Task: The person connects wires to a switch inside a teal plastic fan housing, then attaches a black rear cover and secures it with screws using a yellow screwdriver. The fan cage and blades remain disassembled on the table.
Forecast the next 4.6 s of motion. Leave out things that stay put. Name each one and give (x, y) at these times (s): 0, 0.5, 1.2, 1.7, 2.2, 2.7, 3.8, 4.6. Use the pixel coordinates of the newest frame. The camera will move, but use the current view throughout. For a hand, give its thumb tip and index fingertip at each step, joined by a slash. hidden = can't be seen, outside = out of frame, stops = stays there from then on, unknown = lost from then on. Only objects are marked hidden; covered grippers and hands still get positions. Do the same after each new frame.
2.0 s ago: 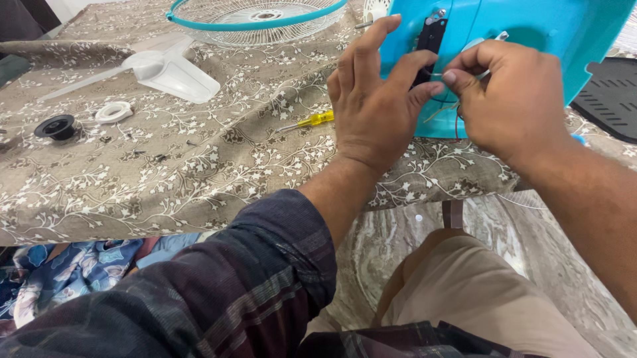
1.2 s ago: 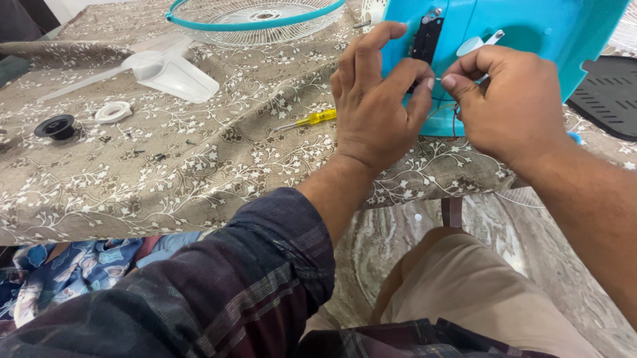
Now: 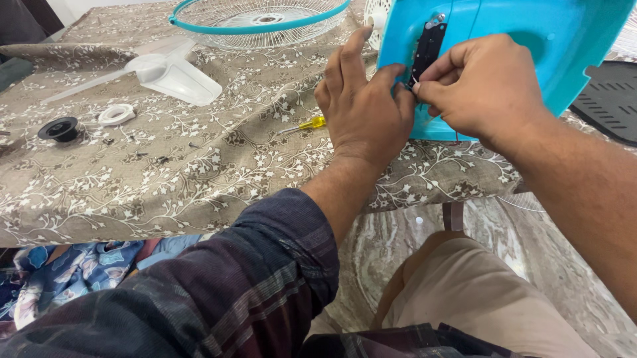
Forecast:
white switch wire: (415, 84) (411, 82) (410, 74) (408, 74) (409, 74) (410, 76) (427, 88) (424, 97)
left hand: (402, 92)/(399, 72) (401, 90)/(398, 70) (393, 92)/(404, 60) (404, 78)/(401, 67) (401, 83)/(403, 74) (400, 78)/(403, 72) stops
right hand: (421, 90)/(428, 85) (416, 86)/(424, 83) (412, 77)/(436, 70) (407, 80)/(435, 72) (414, 79)/(438, 69) (416, 81)/(439, 67) (445, 108)/(468, 89) (532, 102)/(540, 89)

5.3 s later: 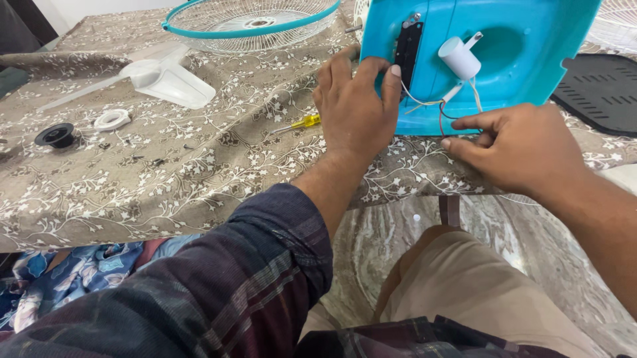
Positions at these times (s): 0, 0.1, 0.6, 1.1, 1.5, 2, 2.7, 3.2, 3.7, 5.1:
teal plastic fan housing: (473, 48) (473, 48) (478, 49) (478, 48) (478, 45) (480, 46) (487, 44) stops
red wire: (441, 120) (441, 120) (436, 124) (441, 107) (427, 87) (408, 67) (417, 68) (407, 68) (407, 65) hidden
left hand: (396, 73)/(385, 65) (397, 73)/(386, 66) (388, 79)/(388, 67) (387, 79)/(389, 67) (389, 79)/(388, 64) (399, 76)/(392, 59) (409, 87)/(401, 57) (408, 86)/(402, 57) (405, 85)/(399, 54) (399, 86)/(399, 50)
right hand: (450, 149)/(456, 130) (446, 150)/(455, 131) (441, 150)/(444, 141) (459, 102)/(455, 104) (434, 90)/(435, 85) (419, 75)/(421, 72) (432, 74)/(437, 65) (423, 75)/(423, 67) (425, 65)/(454, 40) (422, 62)/(457, 25)

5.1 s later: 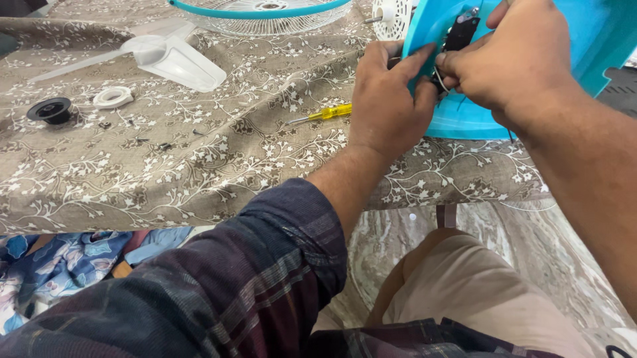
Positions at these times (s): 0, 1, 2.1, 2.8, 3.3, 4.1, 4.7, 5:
teal plastic fan housing: (524, 43) (522, 47) (517, 54) (514, 51) (516, 52) (515, 52) stops
red wire: hidden hidden (444, 57) (433, 64) (433, 64) (431, 63) stops
left hand: (425, 84)/(430, 46) (447, 50)/(433, 74) (423, 61)/(422, 56) (416, 65)/(417, 52) (418, 64)/(418, 54) (415, 62)/(425, 38) (421, 70)/(415, 53) (415, 67)/(414, 57)
right hand: (451, 61)/(492, 26) (464, 74)/(499, 47) (450, 73)/(455, 74) (439, 68)/(442, 75) (435, 72)/(441, 75) (434, 68)/(441, 75) (433, 70)/(440, 77) (431, 73)/(437, 80)

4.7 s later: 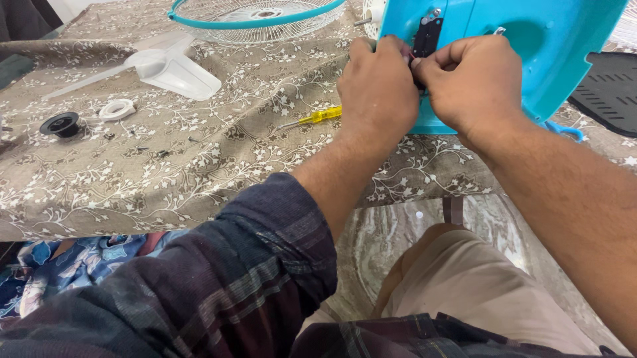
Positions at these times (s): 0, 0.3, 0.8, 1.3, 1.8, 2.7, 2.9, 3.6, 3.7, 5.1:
red wire: (411, 59) (411, 58) (413, 58) (414, 56) (412, 58) (413, 61) (413, 61) (415, 60) (416, 60) (452, 67)
left hand: (407, 66)/(399, 50) (400, 64)/(398, 54) (402, 54)/(401, 48) (401, 52)/(399, 48) (397, 57)/(397, 48) (402, 67)/(392, 56) (404, 66)/(393, 56) (397, 58)/(396, 55) (398, 59)/(397, 54) (386, 84)/(384, 57)
right hand: (417, 66)/(425, 73) (416, 69)/(423, 76) (414, 67)/(424, 75) (415, 71)/(439, 66) (417, 71)/(436, 65) (418, 68)/(429, 68) (418, 69)/(429, 69) (420, 71)/(431, 71) (420, 72)/(431, 71) (499, 68)/(512, 59)

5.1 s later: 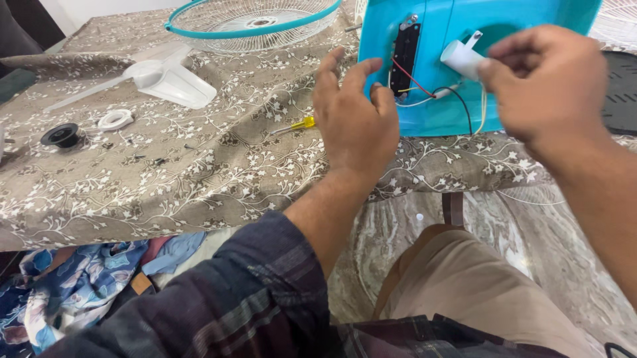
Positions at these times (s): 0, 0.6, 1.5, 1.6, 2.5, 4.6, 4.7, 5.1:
teal plastic fan housing: (473, 47) (473, 47) (478, 47) (483, 43) (487, 43) (482, 46) stops
black vented cover: (619, 92) (619, 92) (619, 92) (619, 92) (619, 92) hidden outside outside
left hand: (375, 89)/(373, 63) (487, 138)/(477, 131) (378, 99)/(374, 75) (384, 95)/(375, 70) (390, 101)/(379, 76) (395, 109)/(349, 64) (414, 113)/(374, 64) outside
right hand: (485, 71)/(498, 62) (565, 114)/(577, 109) (556, 73)/(570, 70) (558, 73)/(568, 68) (511, 89)/(604, 44) unknown

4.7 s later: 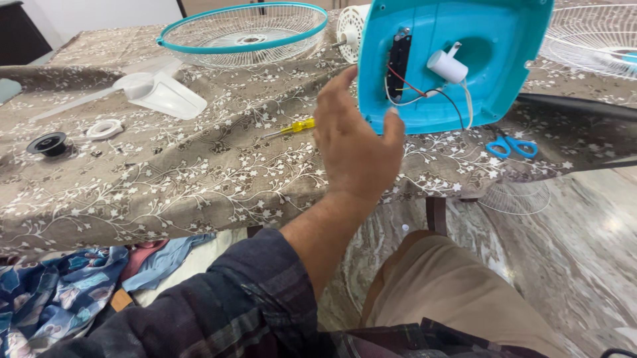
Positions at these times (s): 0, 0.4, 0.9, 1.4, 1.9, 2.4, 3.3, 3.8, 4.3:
black vented cover: (589, 127) (585, 91) (447, 46) (460, 87) (436, 112) (458, 67) (442, 69) stops
left hand: (393, 114)/(357, 69) (578, 126)/(576, 67) (397, 79)/(402, 70) (373, 109)/(357, 90) (347, 122)/(339, 104) (381, 86)/(358, 45) (373, 92)/(347, 23) (381, 55)/(357, 11) (390, 40)/(352, 5)
right hand: (595, 135)/(598, 115) (610, 83)/(587, 79) (525, 130)/(538, 110) (518, 124)/(540, 115) (501, 149)/(515, 149) (520, 96)/(552, 78) (496, 98)/(535, 77) (510, 39)/(512, 21) (517, 34)/(532, 20)

